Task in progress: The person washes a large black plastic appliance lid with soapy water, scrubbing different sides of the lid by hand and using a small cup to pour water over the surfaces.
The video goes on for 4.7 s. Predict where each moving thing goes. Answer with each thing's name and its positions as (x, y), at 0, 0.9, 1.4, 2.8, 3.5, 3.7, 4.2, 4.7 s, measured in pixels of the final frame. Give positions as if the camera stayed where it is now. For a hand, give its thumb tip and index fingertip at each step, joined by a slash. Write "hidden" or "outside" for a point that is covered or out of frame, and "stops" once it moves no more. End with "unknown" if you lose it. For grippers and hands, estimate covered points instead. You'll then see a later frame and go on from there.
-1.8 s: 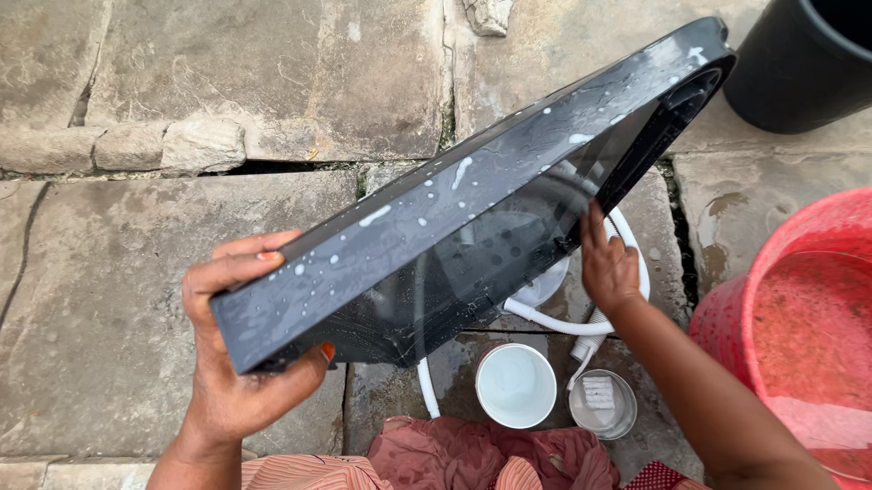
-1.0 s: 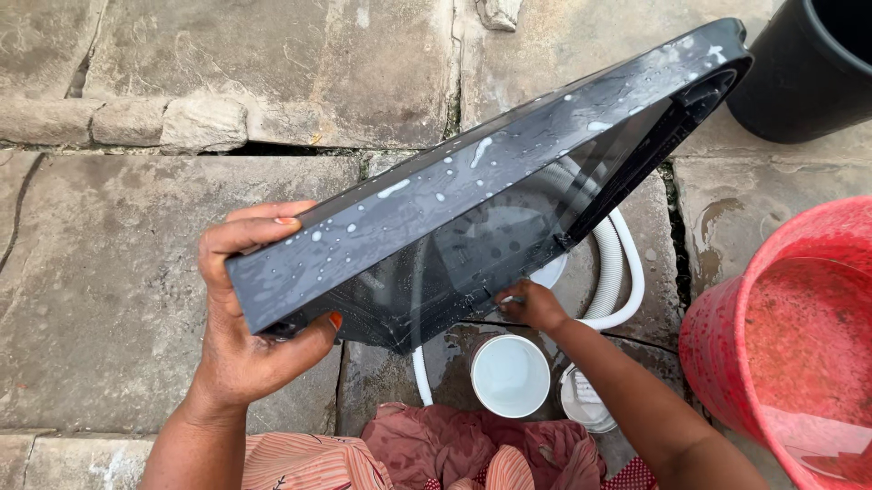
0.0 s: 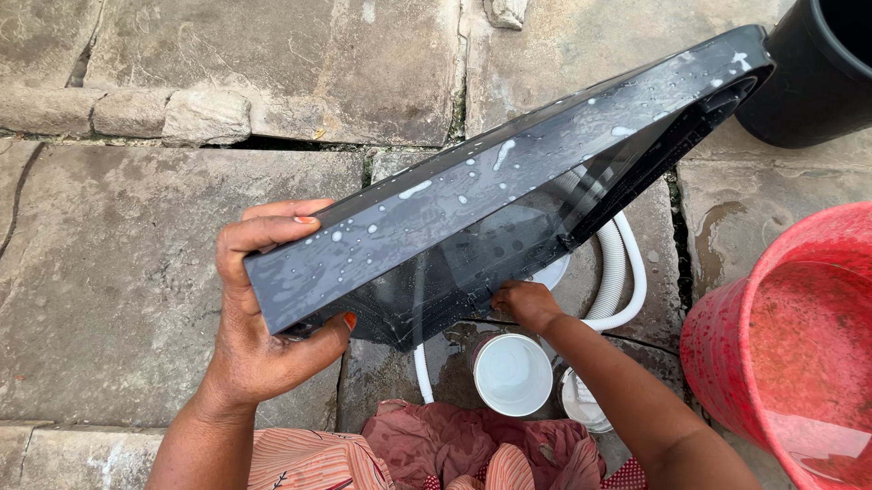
black translucent appliance lid: (493, 215) (496, 211) (493, 202) (539, 233) (521, 231) (523, 240) (513, 311) (524, 268)
small steel soap bowl: (583, 400) (583, 400) (583, 400) (583, 400) (583, 400) (583, 400) (583, 400) (607, 394)
small gray scrubbing pad: hidden (541, 291) (524, 259) hidden hidden hidden outside outside
left hand: (338, 321)/(302, 227) (342, 322)/(305, 228) (349, 320)/(303, 234) (382, 341)/(343, 265) (395, 349)/(355, 260) (380, 348)/(337, 268) (379, 349)/(339, 262) (379, 330)/(330, 253)
right hand: (498, 305)/(495, 302) (533, 280)/(528, 282) (515, 273)/(512, 274) (433, 309)/(435, 294) (408, 328)/(416, 315) (419, 353)/(419, 338) (592, 387)/(597, 364) (636, 422)/(638, 414)

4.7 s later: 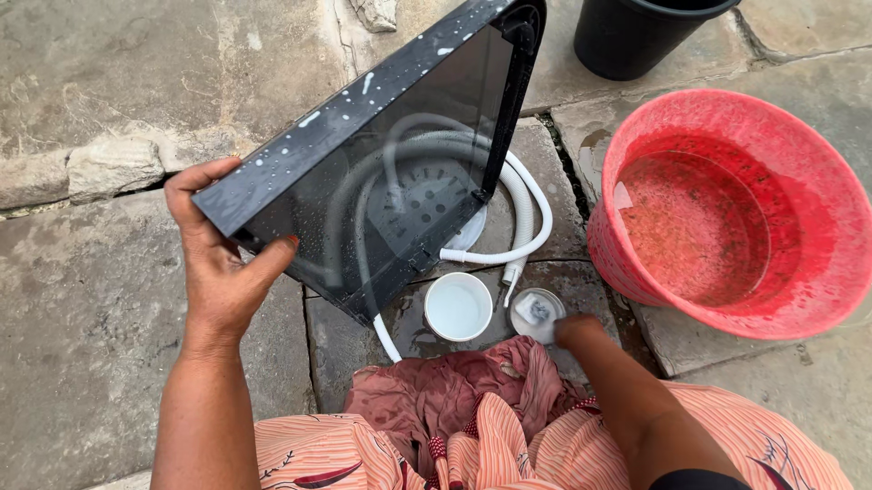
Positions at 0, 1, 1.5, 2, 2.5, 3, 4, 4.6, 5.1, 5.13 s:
black translucent appliance lid: (388, 163) (368, 180) (372, 199) (362, 222) (348, 212) (379, 193) (381, 175) (379, 173) (382, 164) (384, 165)
small steel soap bowl: (537, 314) (603, 314) stops
left hand: (289, 240)/(227, 175) (279, 249)/(211, 175) (296, 263)/(225, 192) (300, 239)/(207, 192) (292, 222)/(207, 179) (298, 241)/(231, 198) (293, 238)/(235, 184) (305, 240)/(238, 184) (308, 242)/(257, 193) (306, 239)/(249, 190)
right hand: (569, 334)/(571, 329) (518, 283)/(516, 263) (488, 257)/(487, 255) (207, 194)/(225, 213) outside (284, 134)/(277, 126) (501, 264)/(494, 259) (451, 221)/(446, 207) (494, 256)/(490, 255) (483, 246)/(480, 246)

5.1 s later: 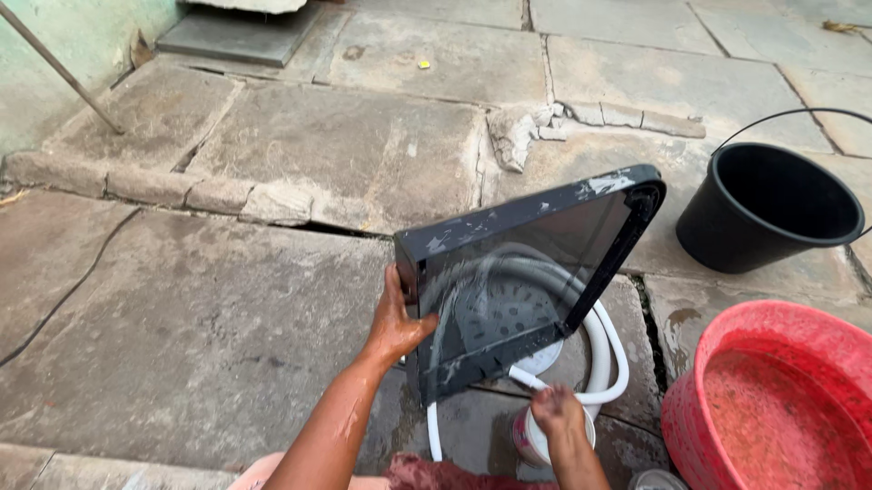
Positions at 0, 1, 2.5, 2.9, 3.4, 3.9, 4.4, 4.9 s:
black translucent appliance lid: (514, 279) (523, 310) (502, 305) (508, 295) (509, 300) (511, 291) (516, 284) (507, 306)
white and pink plastic tub: (548, 436) (548, 436) (533, 425) outside (487, 434) outside outside outside
left hand: (432, 315)/(407, 264) (432, 306)/(422, 224) (432, 304)/(411, 231) (426, 317)/(393, 234) (444, 292)/(400, 220) (446, 328)/(409, 249) (436, 345)/(408, 304) (462, 320)/(406, 279)
right hand: (556, 374)/(554, 374) (512, 382)/(516, 371) (563, 426)/(548, 398) (514, 483)/(495, 447) (505, 423)/(478, 379) (441, 433)/(412, 379) (471, 438)/(449, 366) (465, 420)/(445, 349)

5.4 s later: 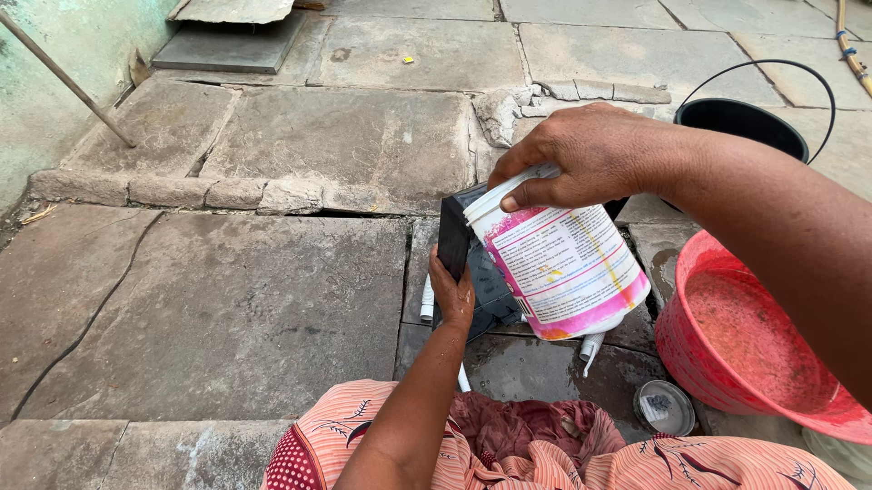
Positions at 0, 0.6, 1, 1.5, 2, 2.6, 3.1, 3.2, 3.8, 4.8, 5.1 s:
black translucent appliance lid: (497, 252) (488, 255) (487, 267) (533, 219) (536, 246) (549, 223) (550, 226) (545, 226) (533, 228) (550, 206) (544, 202)
white and pink plastic tub: (556, 256) (556, 257) (557, 267) (620, 280) (662, 231) (741, 170) (698, 173) (685, 179) (627, 187) (724, 249) (624, 285)
left hand: (466, 261)/(437, 244) (480, 249)/(439, 215) (466, 293)/(446, 273) (489, 227)/(445, 174) (524, 212)/(520, 156) (617, 169)/(616, 127) (625, 179)/(629, 160) (592, 191)/(607, 144) (511, 219)/(500, 170) (567, 171)/(566, 133) (564, 149)/(556, 127)
right hand: (506, 216)/(491, 183) (501, 216)/(484, 187) (504, 228)/(485, 201) (599, 242)/(579, 212) (610, 189)/(584, 169) (703, 127)/(695, 110) (658, 128)/(638, 112) (641, 135)/(620, 120) (570, 145)/(548, 137) (687, 215)/(666, 198) (588, 258)/(573, 247)

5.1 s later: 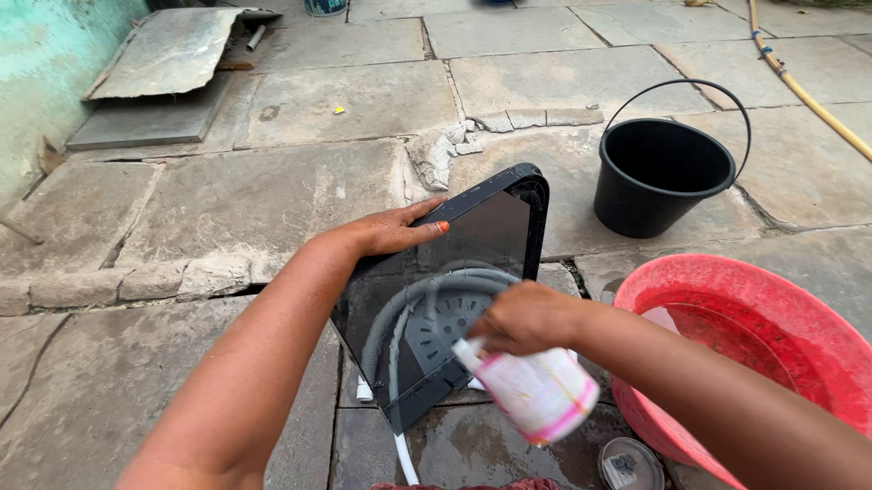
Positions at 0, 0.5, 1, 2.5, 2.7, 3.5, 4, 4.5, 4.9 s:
black translucent appliance lid: (439, 286) (435, 289) (444, 291) (427, 283) (421, 285) (397, 298) (375, 298) (357, 315) (365, 315)
white and pink plastic tub: (529, 382) (520, 323) (526, 377) (576, 290) (591, 409) (568, 287) (759, 303) (510, 280) (464, 306)
left hand: (445, 231)/(444, 198) (439, 227)/(436, 198) (477, 195)/(456, 190) (415, 212)/(439, 170) (402, 213)/(435, 173) (376, 222)/(411, 181) (348, 229)/(366, 183) (341, 255)/(367, 201) (352, 255)/(388, 202)
right hand: (485, 356)/(471, 340) (518, 327)/(516, 309) (500, 349)/(491, 333) (567, 276)/(564, 263) (576, 361)/(569, 348) (582, 267)/(569, 246) (695, 238)/(699, 215) (554, 282)/(568, 264) (456, 302)/(468, 282)

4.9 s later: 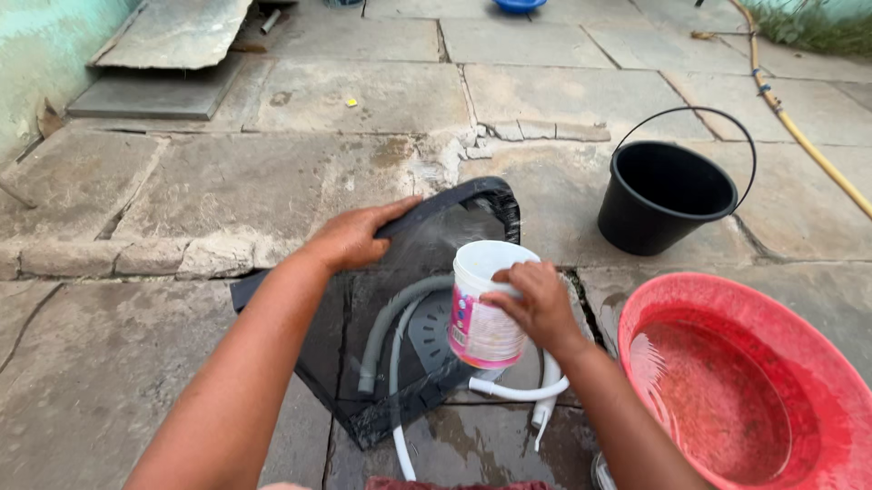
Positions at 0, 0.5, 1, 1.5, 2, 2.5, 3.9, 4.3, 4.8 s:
black translucent appliance lid: (388, 306) (397, 312) (383, 311) (370, 309) (370, 309) (373, 306) (364, 304) (356, 300) (361, 287)
white and pink plastic tub: (490, 305) (743, 344) (541, 374) (602, 324) (563, 359) (698, 386) (649, 347) (488, 414) (481, 419)
left hand: (381, 246)/(421, 198) (382, 253)/(424, 205) (362, 256)/(402, 205) (340, 258)/(370, 201) (337, 264)/(368, 205) (344, 261)/(368, 209) (335, 276)/(353, 212) (333, 267)/(349, 204) (336, 258)/(353, 194)
right hand: (483, 301)/(497, 282) (705, 303)/(721, 283) (548, 346)/(552, 329) (588, 272)/(582, 267) (574, 331)/(592, 310) (748, 376)/(740, 367) (639, 368)/(665, 337) (487, 430)/(482, 408) (477, 399)/(472, 388)

